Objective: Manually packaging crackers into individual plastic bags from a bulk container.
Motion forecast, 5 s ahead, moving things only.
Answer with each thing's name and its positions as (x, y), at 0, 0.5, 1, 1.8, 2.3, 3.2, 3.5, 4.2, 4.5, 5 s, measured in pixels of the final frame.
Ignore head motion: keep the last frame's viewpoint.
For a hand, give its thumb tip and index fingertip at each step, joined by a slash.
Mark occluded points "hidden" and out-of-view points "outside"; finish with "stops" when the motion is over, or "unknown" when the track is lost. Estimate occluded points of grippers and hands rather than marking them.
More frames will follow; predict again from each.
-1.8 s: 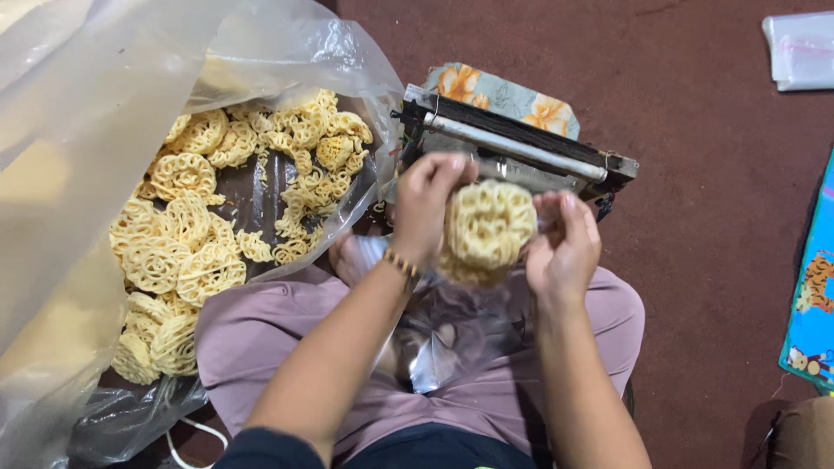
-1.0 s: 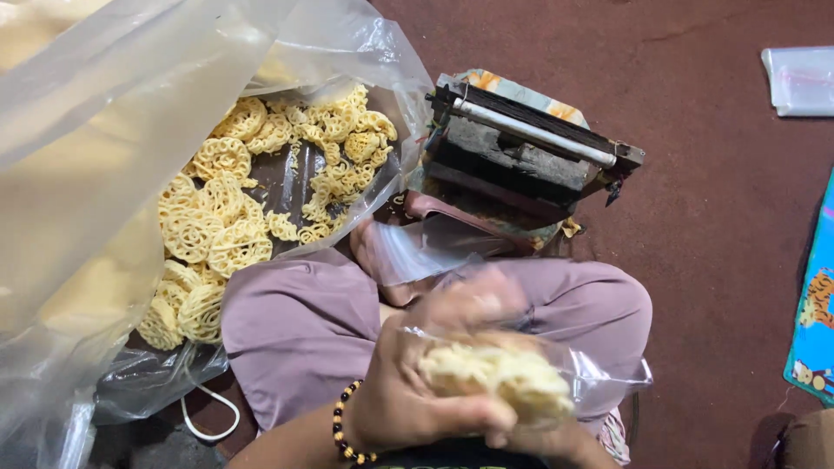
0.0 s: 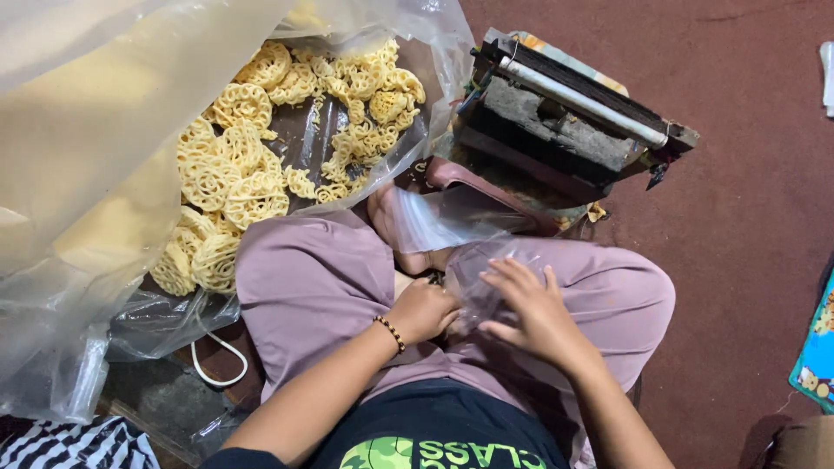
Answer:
small clear plastic bag: (485, 289) (467, 308) (407, 310) (347, 300) (326, 293) (389, 293) (423, 308) (453, 321) (452, 305) (417, 304)
pair of round lattice crackers: hidden hidden hidden hidden hidden (410, 282) (427, 299) (459, 309) (511, 301) (433, 279)
left hand: (459, 311)/(454, 309) (421, 289)/(431, 250) (372, 285)/(376, 280) (317, 278)/(316, 274) (306, 264)/(305, 263) (370, 259)/(393, 235) (402, 289)/(430, 254) (445, 304)/(477, 275) (432, 288)/(462, 253) (397, 296)/(401, 230)
right hand: (491, 324)/(487, 280) (477, 295)/(484, 290) (444, 298)/(447, 296) (254, 197)/(241, 167) (251, 175)/(253, 154) (440, 317)/(422, 279) (457, 337)/(430, 306) (481, 344)/(469, 313) (540, 320)/(532, 295) (460, 282)/(464, 249)

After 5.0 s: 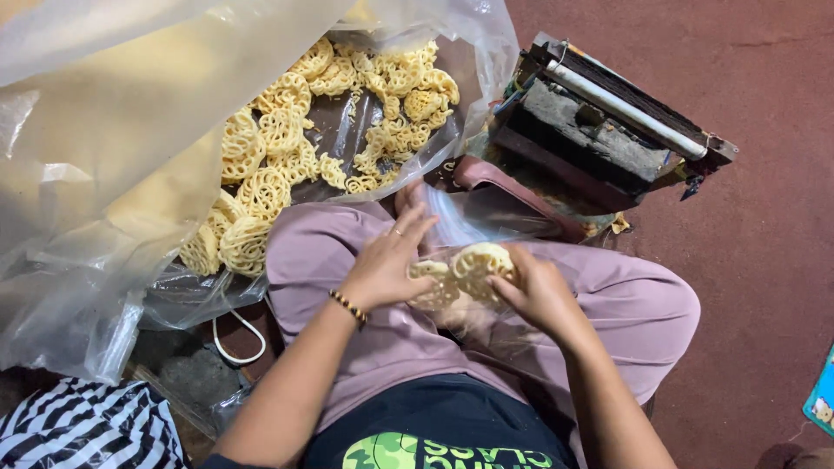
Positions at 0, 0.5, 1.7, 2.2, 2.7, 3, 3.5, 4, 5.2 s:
small clear plastic bag: (450, 297) (472, 316) (552, 261) (567, 250) (581, 185) (579, 179) (584, 186) (554, 268) hidden
pair of round lattice crackers: (467, 274) (470, 311) (545, 254) (561, 240) (580, 185) (578, 178) (582, 186) (540, 271) hidden
left hand: (431, 287)/(440, 223) (464, 321)/(469, 289) (507, 242)/(509, 244) (526, 208)/(543, 195) (567, 111)/(566, 117) (565, 107)/(564, 112) (571, 127)/(571, 130) (501, 207)/(503, 210) unknown
right hand: (492, 280)/(498, 247) (497, 290)/(480, 271) (612, 281)/(605, 282) (623, 269)/(627, 268) (654, 170)/(651, 172) (654, 162)/(649, 168) (663, 177)/(665, 170) (665, 263)/(644, 266) (707, 258)/(699, 226)

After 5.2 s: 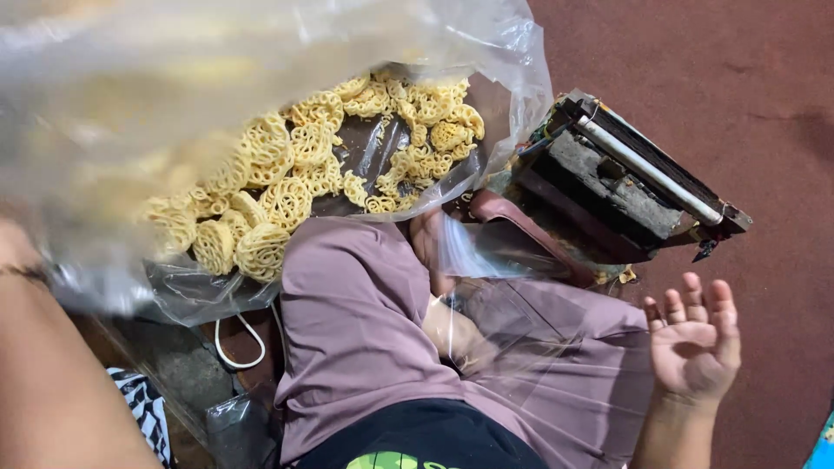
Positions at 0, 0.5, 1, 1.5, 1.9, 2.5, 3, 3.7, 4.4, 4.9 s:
small clear plastic bag: hidden hidden hidden hidden hidden (483, 309) (531, 323) (511, 300) (387, 261) (387, 237)
pair of round lattice crackers: hidden hidden hidden hidden hidden (395, 149) (395, 149) (395, 149) (393, 143) (495, 182)
large translucent sack of crackers: hidden hidden (264, 137) (260, 131) (295, 88) (282, 127) stops
right hand: (726, 318)/(718, 286) (690, 312)/(685, 285) (494, 286)/(493, 264) (507, 300)/(505, 281) (502, 292)/(495, 275) (501, 260)/(496, 244) (569, 299)/(567, 282) (546, 300)/(551, 307) (396, 164)/(417, 132) (508, 203)/(525, 166)

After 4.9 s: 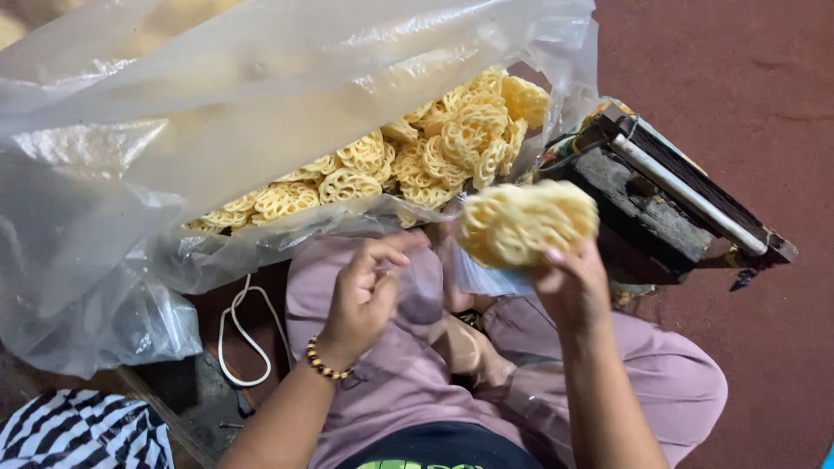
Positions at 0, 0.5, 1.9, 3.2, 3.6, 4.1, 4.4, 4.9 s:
small clear plastic bag: (410, 289) (507, 344) (496, 410) (539, 379) (577, 358) (631, 342) (671, 276) (634, 253)
pair of round lattice crackers: (526, 223) (562, 368) (538, 387) (532, 385) (563, 349) (626, 330) (661, 279) (629, 254)
left hand: (396, 274)/(408, 264) (486, 318)/(523, 290) (507, 387)/(505, 295) (520, 364)/(534, 331) (528, 326)/(527, 328) (579, 304)/(596, 298) (644, 212)/(642, 216) (614, 174)/(615, 178)
right hand: (539, 244)/(557, 200) (580, 407)/(592, 382) (581, 378)/(604, 323) (588, 365)/(582, 357) (629, 369)/(628, 371) (663, 368)/(663, 356) (734, 273)/(733, 267) (708, 244)/(703, 244)

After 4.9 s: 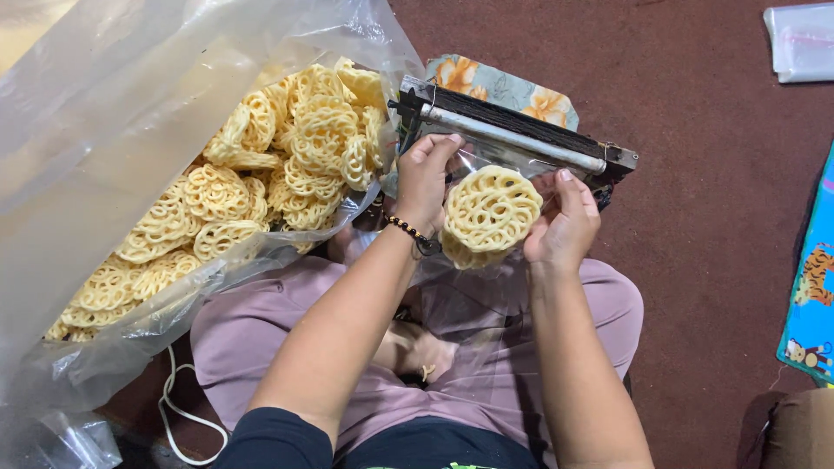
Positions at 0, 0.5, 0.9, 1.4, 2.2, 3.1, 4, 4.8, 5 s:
small clear plastic bag: (493, 212) (487, 263) (467, 353) (461, 383) hidden hidden hidden hidden hidden
small clear plastic bag: hidden hidden hidden hidden (462, 362) (261, 369) (352, 347) (400, 351) (402, 344)
pair of round lattice crackers: (491, 214) (485, 261) (453, 357) (462, 387) hidden hidden hidden hidden hidden
pair of round lattice crackers: hidden hidden hidden hidden hidden (312, 156) (351, 353) (409, 365) (422, 383)
left hand: (455, 139)/(458, 142) (475, 235)/(480, 234) (378, 307)/(393, 305) (417, 419)/(432, 318) (429, 342)/(448, 313) (246, 343)/(244, 338) (328, 320)/(330, 287) (376, 348)/(396, 314) (360, 336)/(375, 293)
right hand: (565, 175)/(562, 176) (517, 252)/(539, 212) (606, 306)/(577, 308) (481, 395)/(475, 353) (486, 344)/(495, 350) (329, 143)/(311, 126) (397, 360)/(360, 337) (437, 380)/(401, 370) (464, 411)/(442, 390)

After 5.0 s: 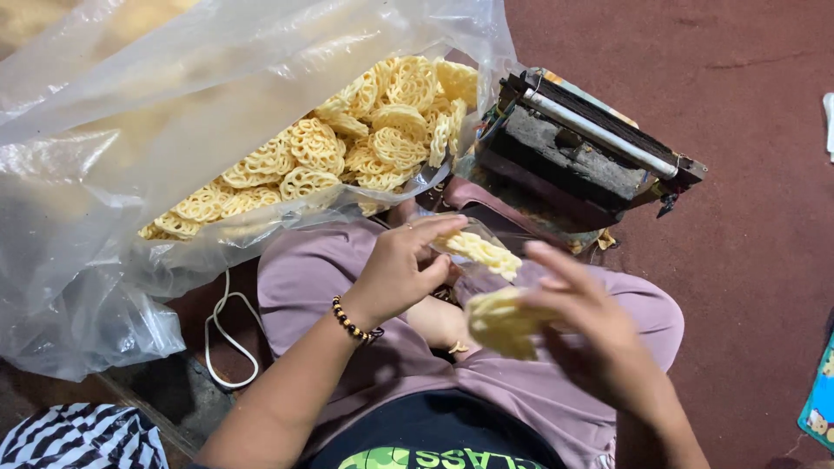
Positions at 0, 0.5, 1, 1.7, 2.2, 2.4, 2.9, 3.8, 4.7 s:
small clear plastic bag: (480, 271) (480, 288) (440, 343) (428, 357) (396, 327) (379, 314) (381, 303) (355, 274) (404, 259)
pair of round lattice crackers: (498, 300) (502, 273) (465, 323) (428, 362) (393, 333) (377, 318) (380, 309) (356, 279) (399, 262)
left hand: (442, 258)/(467, 221) (449, 295)/(471, 249) (435, 348)/(441, 298) (438, 340)/(444, 298) (383, 336)/(393, 291) (363, 314)/(376, 277) (367, 308)/(379, 269) (331, 274)/(347, 240) (413, 301)/(395, 223)
right hand: (537, 323)/(521, 301) (541, 291)/(535, 291) (506, 300)/(504, 271) (433, 315)/(431, 323) (403, 162)/(397, 139) (419, 90)/(430, 90) (386, 149)/(421, 138) (366, 208)/(359, 202) (452, 250)/(441, 237)

